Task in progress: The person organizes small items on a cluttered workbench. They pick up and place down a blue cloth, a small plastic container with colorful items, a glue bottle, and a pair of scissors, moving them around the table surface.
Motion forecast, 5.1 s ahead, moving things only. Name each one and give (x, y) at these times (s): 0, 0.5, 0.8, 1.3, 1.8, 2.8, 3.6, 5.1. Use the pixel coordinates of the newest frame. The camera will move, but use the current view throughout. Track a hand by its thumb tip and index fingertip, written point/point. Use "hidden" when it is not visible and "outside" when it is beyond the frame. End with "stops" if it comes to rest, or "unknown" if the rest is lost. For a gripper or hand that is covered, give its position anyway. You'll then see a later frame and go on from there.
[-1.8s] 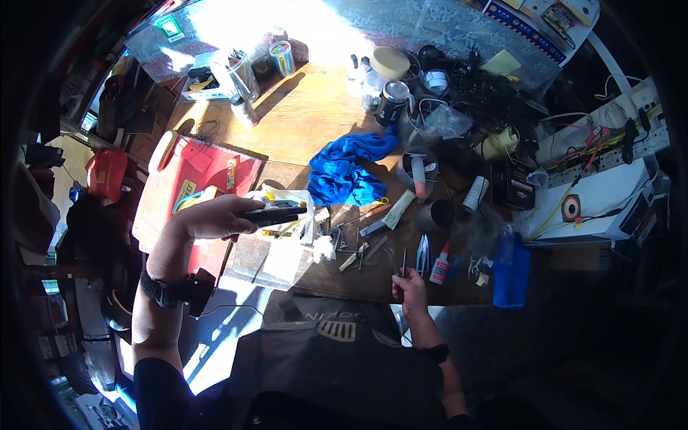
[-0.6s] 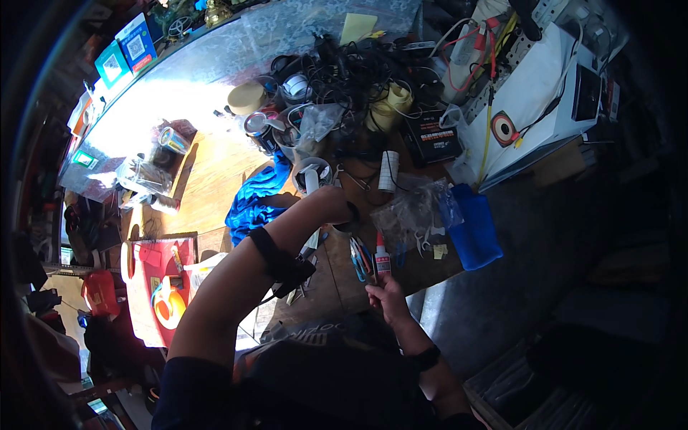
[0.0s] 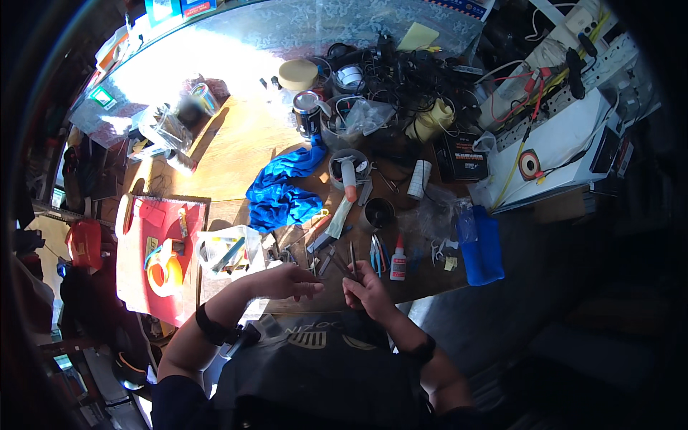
thin dark metal tools: (353, 261) (267, 269) (227, 272) (205, 255) hidden hidden hidden hidden
clear square container of colorful tools: (229, 254) (229, 254) (229, 254) (229, 254) (229, 254) (224, 253) (228, 258) (212, 245)
left hand: (325, 288)/(318, 295) (274, 282)/(284, 278) (229, 273)/(239, 273) (205, 264)/(203, 261) (217, 254)/(217, 253) (228, 267)/(217, 249) (229, 271)/(224, 268) (224, 281)/(181, 228)
right hand: (345, 280)/(348, 271) (274, 301)/(268, 264) (272, 308)/(265, 280) (338, 293)/(333, 287) (342, 296)/(337, 291) (262, 260)/(252, 237) (248, 244)/(245, 232) (276, 223)/(271, 219)

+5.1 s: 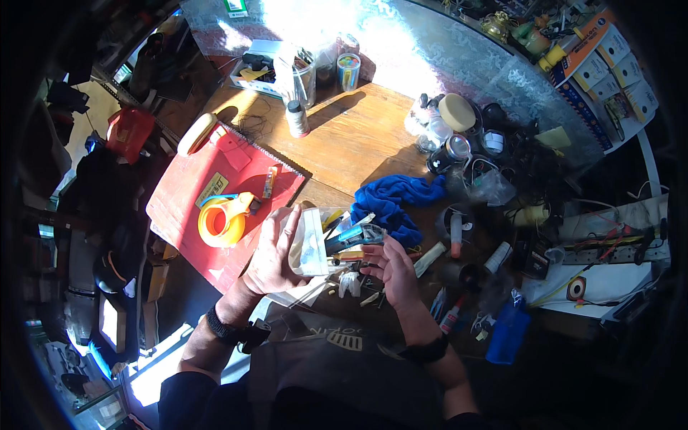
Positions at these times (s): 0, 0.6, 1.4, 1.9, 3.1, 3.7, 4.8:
clear square container of colorful tools: (328, 242) (333, 151) (328, 152) (327, 158) (333, 157) (333, 154) (327, 153)
slim gray blade case: (400, 272) (400, 272) (404, 278) (407, 230) (342, 174) (339, 174) (332, 175)
small crumpled plastic bag: (349, 284) (349, 284) (349, 284) (349, 284) (349, 284) (365, 286) (427, 298)
small thin metal bits: hidden hidden hidden hidden hidden (386, 278) (373, 294)
left hand: (309, 274)/(294, 202) (326, 179)/(306, 124) (318, 179)/(302, 126) (317, 187)/(301, 131) (319, 182)/(317, 127) (320, 178)/(320, 124) (315, 179)/(309, 126)
right hand: (389, 246)/(379, 235) (407, 300)/(407, 293) (407, 282)/(410, 277) (421, 226)/(413, 226) (388, 208)/(388, 191) (368, 294)/(373, 290) (377, 299)/(383, 295)

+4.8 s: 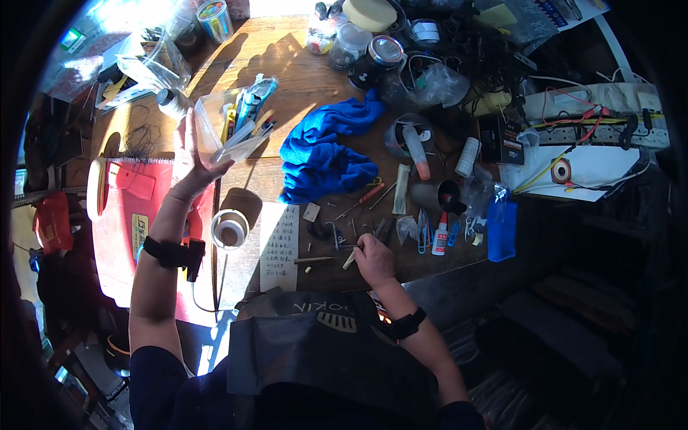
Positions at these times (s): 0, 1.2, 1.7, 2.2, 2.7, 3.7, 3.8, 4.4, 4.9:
clear square container of colorful tools: (228, 125) (225, 128) (224, 127) (224, 128) (226, 129) (219, 123) (215, 125) (213, 118) (213, 118)
small thin metal bits: (350, 246) (378, 240) (354, 239) (381, 226) (392, 193) (364, 181) hidden hidden hidden
clear round plastic jar: (324, 31) (324, 31) (324, 31) (324, 31) (324, 31) (324, 31) (324, 31) (325, 29) (301, 54)
left hand: (228, 161)/(191, 109) (224, 168)/(191, 131) (224, 169)/(191, 139) (225, 170)/(194, 145) (228, 168)/(187, 132) (230, 158)/(201, 138) (225, 158)/(194, 132) (321, 50)/(313, 27) (303, 74)/(287, 67)
right hand: (356, 249)/(361, 242) (377, 245)/(382, 243) (354, 244)/(363, 241) (381, 232)/(388, 228) (382, 202)/(388, 211) (364, 186)/(368, 184) (354, 183)/(358, 184) (368, 222)/(369, 224) (375, 228)/(371, 228)

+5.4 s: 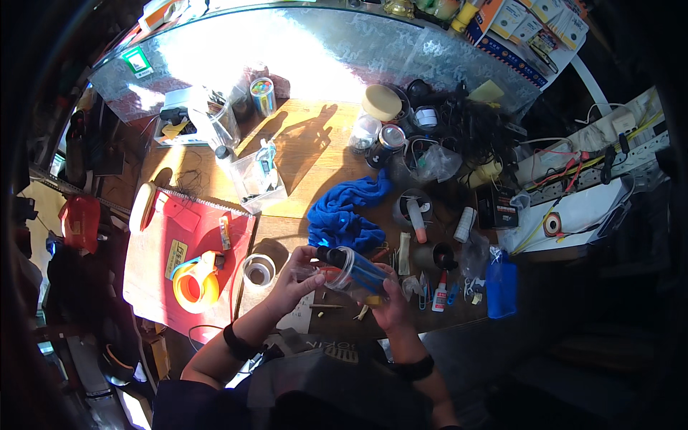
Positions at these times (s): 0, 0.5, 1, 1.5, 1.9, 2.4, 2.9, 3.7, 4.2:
clear round plastic jar: (360, 276) (370, 281) (394, 273) (396, 281) (395, 287) (397, 290) (406, 299) (395, 306) (385, 307)
clear tube with black cap and red label: (344, 263) (350, 276) (318, 263) (245, 219) (244, 174) (268, 156) hidden hidden hidden
blue-handled tweezers: (368, 274) (370, 276) (365, 267) (358, 262) (358, 262) (358, 262) (360, 265) (340, 283) (331, 287)
small red-handled cutters: (328, 272) (335, 287) (335, 287) (335, 287) (335, 287) (335, 287) (335, 287) hidden hidden
left hand: (326, 277)/(324, 251) (325, 267)/(325, 265) (289, 269)/(291, 263) (216, 231)/(219, 225) (229, 163)/(227, 159) (264, 171)/(261, 158) (350, 271)/(353, 265) (336, 298)/(341, 285) (334, 309)/(342, 298)
right hand: (388, 279)/(377, 263) (393, 280)/(393, 268) (410, 279)/(418, 262) (416, 286)/(419, 277) (417, 293)/(415, 285) (422, 296)/(409, 290) (431, 304)/(413, 297) (425, 302)/(398, 285) (418, 303)/(402, 281)

